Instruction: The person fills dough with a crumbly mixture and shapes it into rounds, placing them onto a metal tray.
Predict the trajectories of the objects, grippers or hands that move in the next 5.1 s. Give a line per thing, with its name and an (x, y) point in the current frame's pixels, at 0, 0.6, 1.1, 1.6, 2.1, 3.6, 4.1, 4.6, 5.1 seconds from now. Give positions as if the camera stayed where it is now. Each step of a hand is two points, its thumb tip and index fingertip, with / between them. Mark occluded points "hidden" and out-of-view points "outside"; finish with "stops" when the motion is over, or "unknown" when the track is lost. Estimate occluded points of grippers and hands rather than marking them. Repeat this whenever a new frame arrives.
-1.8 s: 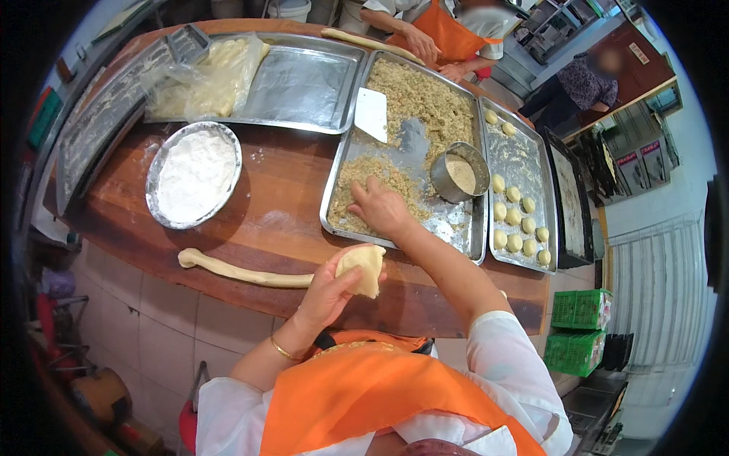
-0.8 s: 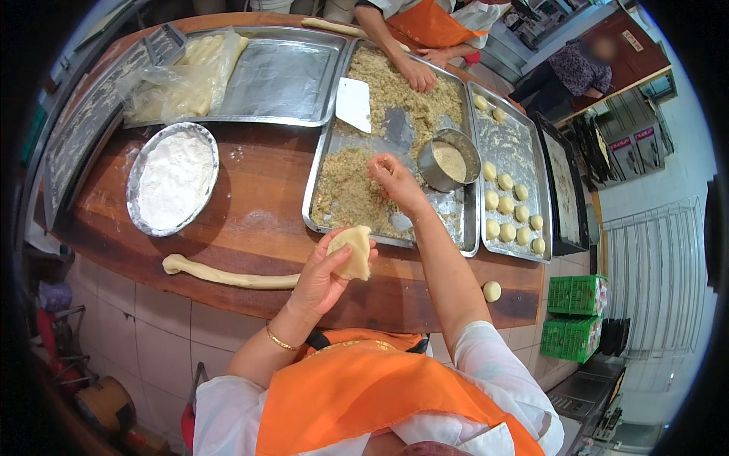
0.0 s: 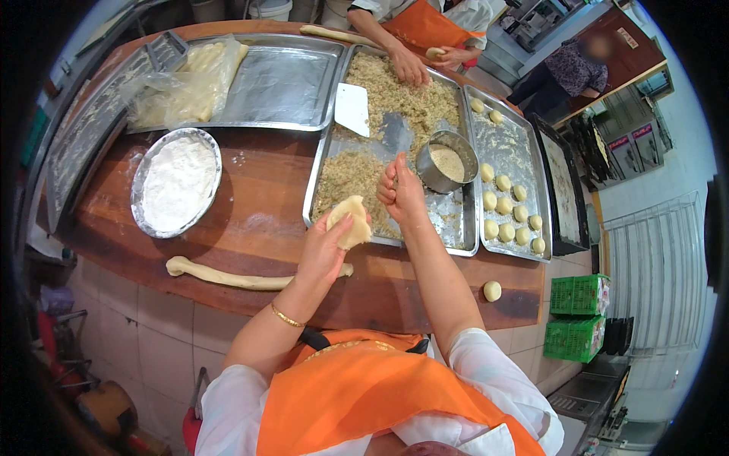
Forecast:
dough wrapper shaped into a filled round: (350, 221) (360, 196) (356, 183) (371, 182) (373, 206) (378, 217) (396, 223) (414, 239) (423, 230)
lump of crumbly filling: (390, 186) (359, 202) hidden hidden hidden (380, 211) (399, 224) hidden hidden
left hand: (350, 214)/(357, 204) (346, 186)/(357, 180) (354, 185)/(362, 176) (352, 163)/(382, 171) (352, 181)/(366, 187) (367, 187)/(379, 186) (376, 206)/(396, 199) (395, 217)/(414, 209) (402, 213)/(418, 207)
right hand: (403, 156)/(390, 173) (365, 199)/(361, 181) (365, 203)/(366, 188) (371, 195)/(376, 182) (372, 204)/(368, 178) (376, 212)/(365, 176) (375, 250)/(381, 190) (399, 241)/(400, 199) (407, 229)/(388, 210)

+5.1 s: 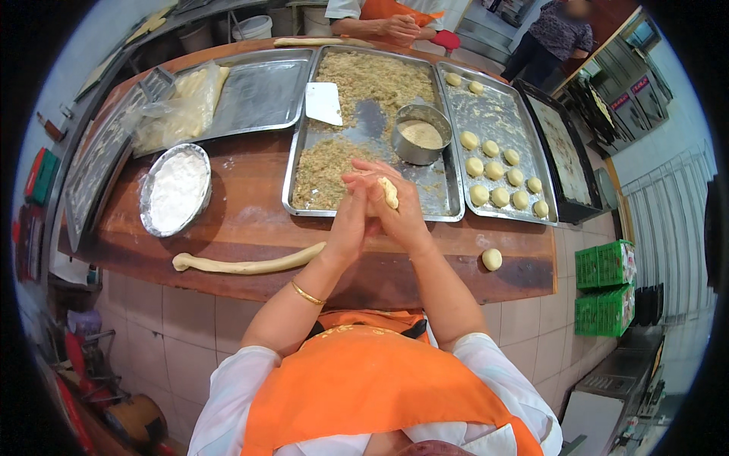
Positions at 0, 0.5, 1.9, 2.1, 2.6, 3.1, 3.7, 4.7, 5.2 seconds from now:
dough wrapper shaped into a filled round: (387, 194) (390, 196) (383, 210) (387, 215) (386, 211) (414, 170) (391, 190) (388, 205) (378, 207)
small dough scrap: hidden hidden (417, 194) (415, 197) (414, 192) (447, 167) (423, 179) (420, 190) (406, 191)
left hand: (362, 180)/(384, 176) (371, 182)/(391, 190) (374, 207)/(389, 196) (373, 205)/(392, 213) (382, 207)/(383, 197) (414, 253)/(431, 246) (385, 185)/(394, 180) (388, 203)/(386, 185) (371, 197)/(386, 201)
right hand: (363, 192)/(350, 180) (374, 187)/(355, 187) (404, 182)/(360, 190) (410, 177)/(359, 186) (405, 174)/(360, 196) (445, 146)/(408, 137) (423, 157)/(377, 156) (408, 172)/(362, 184) (389, 172)/(365, 185)

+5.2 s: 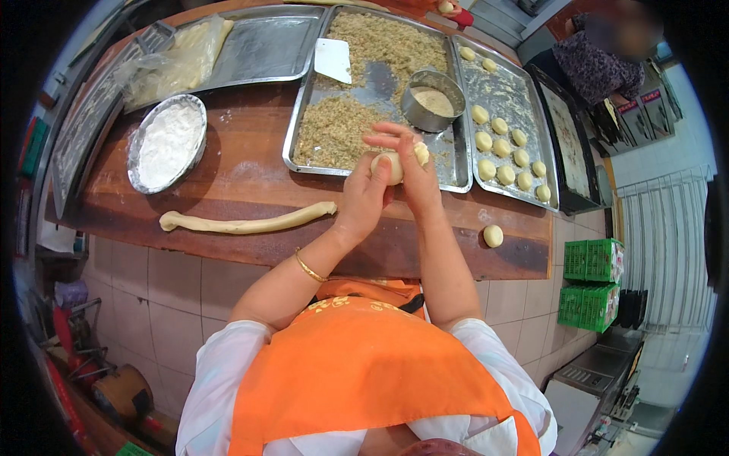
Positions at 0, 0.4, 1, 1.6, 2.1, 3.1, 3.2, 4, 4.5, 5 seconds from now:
dough wrapper shaped into a filled round: (387, 168) (378, 171) (365, 176) (364, 172) (367, 178) (367, 234) (366, 234) (364, 231) (362, 229) (381, 238)
small dough scrap: (420, 153) (408, 154) (395, 164) (395, 167) (396, 178) (401, 240) (401, 242) (414, 242) stops
left hand: (382, 156)/(395, 163) (362, 149)/(385, 158) (346, 151)/(370, 162) (349, 153)/(373, 157) (353, 156)/(375, 168) (370, 240)/(378, 215) (370, 238)/(376, 213) (384, 209)/(392, 184) (364, 221)/(364, 193) (366, 220)/(384, 217)
right hand: (405, 131)/(375, 144) (392, 153)/(398, 153) (386, 171)/(389, 162) (386, 173)/(389, 168) (389, 182)/(391, 174) (402, 234)/(393, 218) (404, 235)/(396, 217) (430, 242)/(430, 227) (427, 248)/(423, 237) (380, 254)/(392, 216)

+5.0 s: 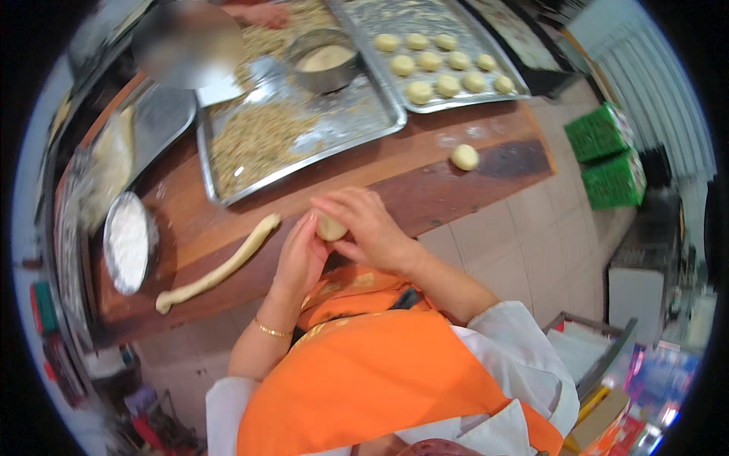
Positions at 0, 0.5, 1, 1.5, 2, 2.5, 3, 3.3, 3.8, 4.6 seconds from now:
dough wrapper shaped into a filled round: (330, 225) (465, 156) (487, 112) (478, 42) (474, 22) (458, 28) stops
round filled dough ball: (464, 157) (484, 136) (500, 118) (486, 77) (472, 46) stops
long dough rope: (224, 269) (224, 269) (224, 269) (224, 269) (224, 269) (224, 269) (224, 269) (220, 274) (211, 279) (204, 282)
left hand: (309, 214)/(329, 201) (318, 219)/(327, 207) (301, 188)/(309, 183) (282, 164)/(288, 163) (282, 160)/(289, 157) (279, 165)/(271, 148) (251, 228)/(242, 208) (258, 257)/(245, 236) (261, 251)/(257, 243) (266, 253)/(257, 227)
right hand: (340, 240)/(326, 199) (459, 170)/(465, 138) (492, 118)/(497, 104) (471, 54)/(480, 38) (464, 30)/(473, 20) (504, 11)/(501, 10) (381, 172)/(376, 169) (292, 223)/(285, 211) (267, 251)/(265, 239) (319, 236)/(289, 221)

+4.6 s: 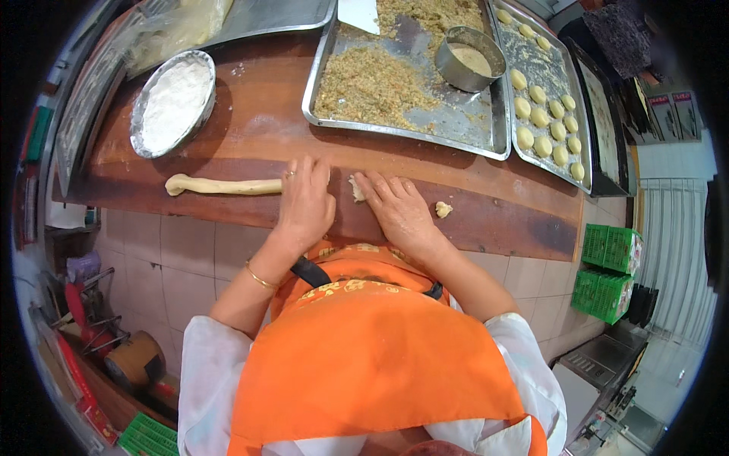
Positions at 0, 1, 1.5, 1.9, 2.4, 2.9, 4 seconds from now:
flat piece of dough: (358, 188) (379, 205) (381, 205) (385, 208) (389, 212) (389, 205) hidden
left hand: (324, 193)/(332, 163) (366, 198)/(364, 188) (363, 183)/(374, 170) (421, 206)/(435, 172) (435, 186)/(444, 160) (387, 185)/(390, 154) (320, 178)/(319, 176)
right hand: (383, 205)/(364, 176) (433, 216)/(433, 202) (401, 195)/(398, 175) (447, 185)/(450, 166) (470, 186)/(473, 167) (442, 191)/(444, 183) (330, 182)/(330, 173)

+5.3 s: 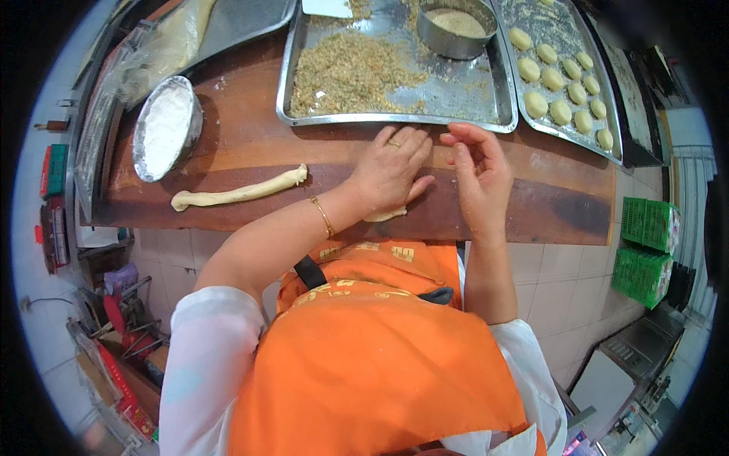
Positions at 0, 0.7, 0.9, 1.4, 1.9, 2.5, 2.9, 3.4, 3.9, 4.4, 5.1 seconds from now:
flat piece of dough: (387, 213) hidden hidden hidden hidden hidden hidden hidden hidden (387, 197) (383, 202)
lump of crumbly filling: hidden hidden hidden hidden (378, 37) (397, 44) (395, 43) (404, 47) (398, 49) (400, 53) (424, 51)
left hand: (429, 181)/(435, 142) (433, 198)/(434, 154) (434, 197)/(434, 155) (429, 198)/(430, 158) (427, 197)/(432, 156) (423, 195)/(424, 160) (424, 194)/(428, 159) (422, 192)/(425, 158) (421, 191)/(424, 158) (373, 191)/(377, 170) (383, 207)/(378, 186)
right hand: (457, 145)/(454, 130) (413, 76)/(405, 56) (373, 60)/(368, 38) (334, 75)/(350, 72) (365, 20)/(367, 45) (417, 13)/(388, 26) (391, 19)/(381, 38) (398, 26)/(388, 48) (408, 26)/(388, 34) (419, 29)/(395, 40) (436, 32)/(411, 25)

